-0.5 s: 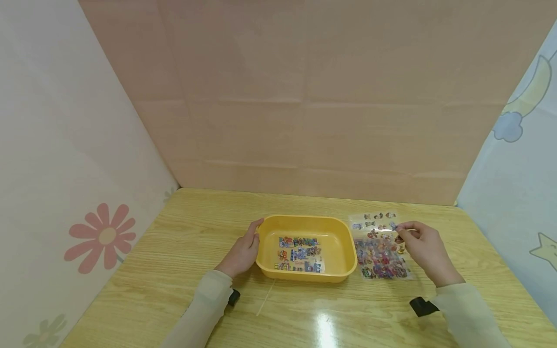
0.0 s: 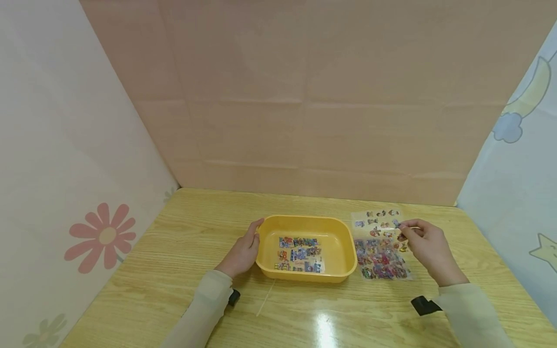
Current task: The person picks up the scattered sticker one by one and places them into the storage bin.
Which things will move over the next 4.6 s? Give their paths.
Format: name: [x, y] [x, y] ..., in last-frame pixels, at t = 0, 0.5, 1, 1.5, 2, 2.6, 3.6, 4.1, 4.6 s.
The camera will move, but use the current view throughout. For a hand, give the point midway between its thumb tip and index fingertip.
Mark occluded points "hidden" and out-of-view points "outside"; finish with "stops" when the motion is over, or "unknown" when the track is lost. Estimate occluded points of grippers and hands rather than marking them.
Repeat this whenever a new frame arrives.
clear sticker sheet with small cartoon figures: [379, 231] [381, 228] [370, 228] [359, 230] [347, 232] [332, 234] [314, 244] [312, 245] [298, 250]
right hand: [409, 225] [411, 223] [401, 223] [390, 223] [375, 223] [356, 227] [336, 237] [338, 237] [344, 238]

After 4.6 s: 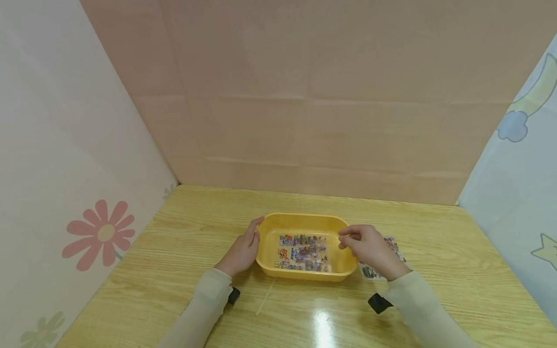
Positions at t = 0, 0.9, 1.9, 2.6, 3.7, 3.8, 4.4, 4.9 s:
right hand: [345, 237] [369, 241] [393, 254] [393, 253] [391, 251] [390, 252] [388, 252] [395, 254]

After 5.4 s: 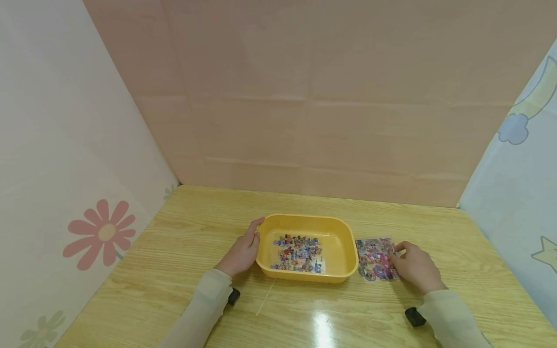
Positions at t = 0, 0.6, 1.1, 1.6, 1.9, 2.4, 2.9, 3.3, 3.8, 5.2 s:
clear sticker sheet with pink cartoon figures: [376, 257] [377, 256] [379, 252] [381, 249] [382, 247] [384, 244] [385, 242] [386, 239] [390, 233] [364, 234]
right hand: [400, 256] [404, 254] [407, 247] [409, 243] [409, 241] [413, 239] [416, 238] [418, 236] [420, 232] [393, 230]

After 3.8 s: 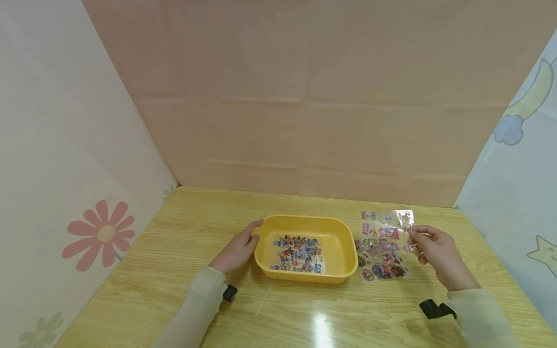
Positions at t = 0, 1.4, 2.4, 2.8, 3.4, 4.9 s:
clear sticker sheet with pink cartoon figures: [388, 233] [362, 234] [340, 233] [333, 236] [320, 243] [300, 255]
right hand: [418, 232] [391, 229] [369, 230] [359, 231] [347, 234] [340, 238]

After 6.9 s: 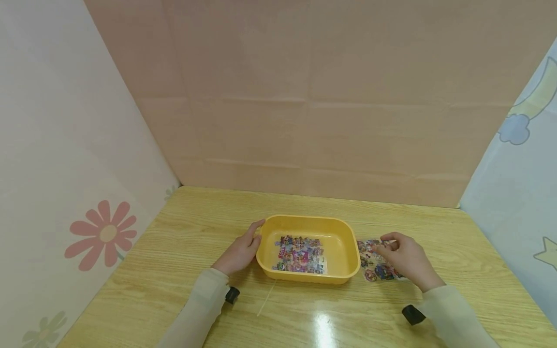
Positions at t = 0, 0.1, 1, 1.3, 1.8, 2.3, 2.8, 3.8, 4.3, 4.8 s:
right hand: [383, 245] [385, 246] [393, 255] [393, 256] [392, 257] [391, 258] [391, 258] [392, 260] [397, 264] [406, 256]

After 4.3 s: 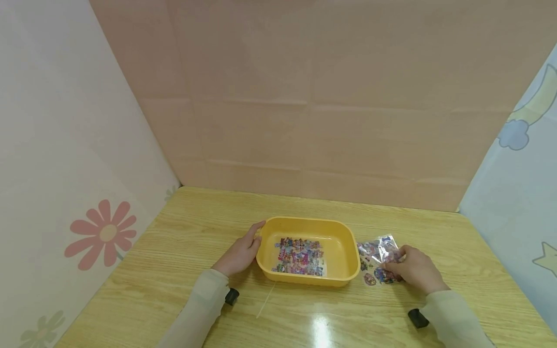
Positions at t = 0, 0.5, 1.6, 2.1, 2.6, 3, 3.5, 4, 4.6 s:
clear sticker sheet with cartoon puppies and a blue bone: [380, 256] [380, 256] [383, 248] [384, 244] [386, 240] [389, 236] [389, 233] [380, 232] [372, 229]
right hand: [396, 267] [406, 259] [410, 245] [413, 241] [416, 238] [419, 235] [420, 232] [412, 231] [402, 228]

